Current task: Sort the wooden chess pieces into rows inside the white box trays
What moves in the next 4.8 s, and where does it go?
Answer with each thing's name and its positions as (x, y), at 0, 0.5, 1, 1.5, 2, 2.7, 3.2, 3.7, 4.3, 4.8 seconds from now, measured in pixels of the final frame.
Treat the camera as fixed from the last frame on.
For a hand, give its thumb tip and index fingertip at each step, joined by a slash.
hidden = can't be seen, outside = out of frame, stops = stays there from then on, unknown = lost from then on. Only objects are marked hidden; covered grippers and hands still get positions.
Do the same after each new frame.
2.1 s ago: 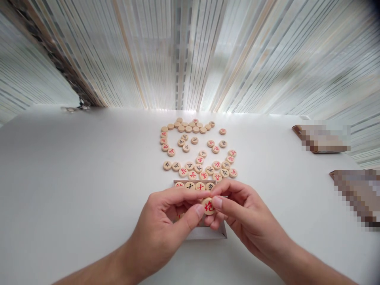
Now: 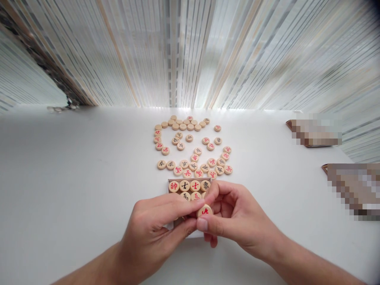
wooden chess piece with red cannon character: (205, 212) (204, 213) (201, 211) (197, 204) (198, 203) (200, 200) (204, 204) (199, 200) (197, 200) (202, 205)
left hand: (199, 218)/(219, 203) (205, 223)/(218, 208) (203, 220)/(215, 201) (191, 207)/(201, 199) (195, 210)/(202, 196) (196, 205)/(206, 192) (195, 209)/(212, 200) (194, 204)/(204, 194) (193, 200)/(206, 190) (196, 212)/(211, 195)
right hand: (197, 247)/(209, 212) (198, 233)/(210, 216) (199, 217)/(205, 215) (197, 215)/(196, 201) (198, 207)/(194, 195) (194, 229)/(202, 195) (194, 229)/(208, 209) (196, 211)/(197, 201) (197, 217)/(200, 198) (192, 233)/(202, 201)

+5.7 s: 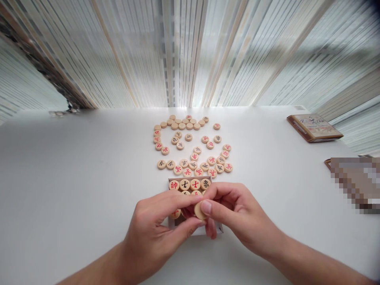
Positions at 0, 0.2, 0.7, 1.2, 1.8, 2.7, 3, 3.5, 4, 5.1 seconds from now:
wooden chess piece with red cannon character: (201, 210) (200, 207) (198, 205) (196, 200) (199, 208) (199, 213) (200, 217) (198, 212) stops
left hand: (203, 217)/(211, 202) (200, 214)/(206, 199) (198, 214)/(204, 199) (193, 206)/(198, 198) (193, 208)/(198, 206) (174, 190)/(189, 191) (172, 187)/(186, 190) (172, 186)/(186, 188) (173, 186)/(185, 187) (159, 160)/(164, 156)
right hand: (194, 219)/(204, 217) (192, 233)/(202, 212) (194, 217)/(198, 212) (193, 216)/(191, 199) (192, 229)/(192, 204) (205, 218)/(199, 222) (202, 221)/(202, 229) (205, 214)/(202, 226) (203, 214)/(199, 222) (206, 144)/(212, 145)

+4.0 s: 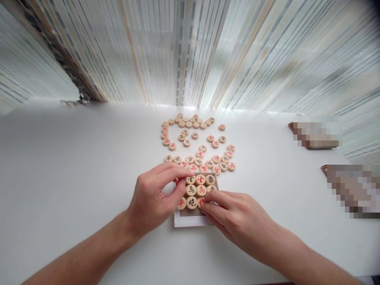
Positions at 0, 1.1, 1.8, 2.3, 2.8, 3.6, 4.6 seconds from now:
wooden chess piece with red cannon character: (215, 144) (213, 145) (205, 185) (205, 194) (203, 192) (204, 188) (206, 197)
left hand: (182, 177)/(194, 179) (168, 154)/(172, 150) (201, 185)/(204, 182) (205, 192)/(209, 193) (205, 193)/(212, 196) (200, 192)/(205, 183) (210, 205)/(218, 197)
right hand: (207, 206)/(203, 213) (211, 143)/(217, 144) (202, 191)/(194, 176) (204, 218)/(204, 192) (201, 198)/(200, 190) (206, 196)/(198, 174) (203, 212)/(208, 202)

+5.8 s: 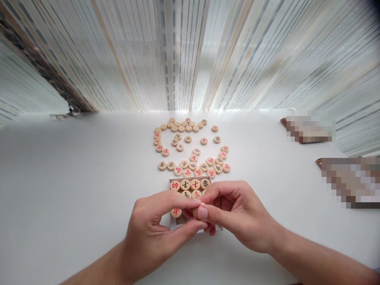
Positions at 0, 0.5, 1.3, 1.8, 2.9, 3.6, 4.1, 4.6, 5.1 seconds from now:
wooden chess piece with red cannon character: (199, 211) (195, 196) (194, 196) (198, 204) (200, 211) (199, 206) (196, 202) (195, 199) (204, 193)
left hand: (203, 220)/(207, 212) (191, 204)/(196, 195) (194, 202)/(198, 192) (200, 211)/(202, 196) (204, 219)/(206, 206) (200, 215)/(204, 198) (190, 202)/(199, 194) (194, 198)/(197, 192) (183, 185)/(187, 187)
right hand: (196, 231)/(198, 213) (196, 207)/(192, 192) (196, 203)/(190, 207) (192, 226)/(196, 213) (197, 218)/(204, 215) (202, 205)/(197, 212) (196, 214)/(194, 198) (199, 205)/(194, 196) (207, 199)/(202, 197)

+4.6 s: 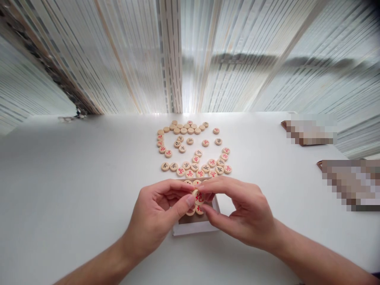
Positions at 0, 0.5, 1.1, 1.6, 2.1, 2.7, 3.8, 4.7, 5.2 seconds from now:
wooden chess piece with red cannon character: (198, 197) (206, 191) (206, 214) (201, 210) stops
left hand: (197, 197)/(199, 191) (185, 184)/(189, 186) (182, 182)/(187, 183) (181, 182)/(187, 185) (182, 182)/(187, 185) (164, 166)/(170, 168) (169, 167)/(172, 171) (169, 168)/(173, 172) (172, 170)/(175, 173)
right hand: (201, 204)/(196, 195) (208, 198)/(204, 196) (211, 215)/(209, 222) (206, 213)/(205, 220) (205, 212)/(206, 219) (236, 157)/(244, 173) (230, 153)/(233, 165) (227, 155)/(234, 168) (227, 155)/(234, 169)

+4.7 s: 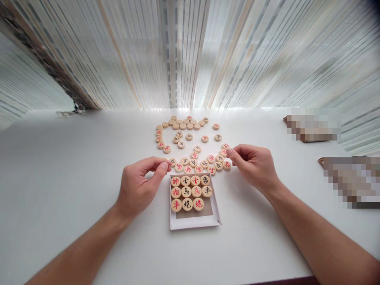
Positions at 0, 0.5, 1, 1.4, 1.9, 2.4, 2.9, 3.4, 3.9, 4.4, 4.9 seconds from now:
wooden chess piece with black soldier character: (219, 159) (219, 159) (219, 159) (219, 159) (219, 159) (219, 159) (219, 157) (223, 159) (215, 174) (199, 195) (199, 197)
left hand: (166, 163)/(170, 167) (169, 165)/(172, 169) (170, 166)/(173, 170) (170, 168)/(174, 170) (170, 167)/(174, 169) (171, 168)/(174, 171) (171, 169)/(173, 170) (172, 169)/(175, 171) (174, 172)/(178, 174) (197, 194)/(203, 194) (199, 199)/(208, 198)
right hand: (226, 151)/(233, 164) (226, 151)/(233, 164) (226, 152)/(231, 164) (227, 151)/(232, 164) (228, 149)/(229, 159) (229, 150)/(226, 150) (221, 158)/(214, 156) (222, 159)/(223, 158) (211, 177)/(214, 169) (200, 210)/(204, 194) (197, 211)/(201, 196)

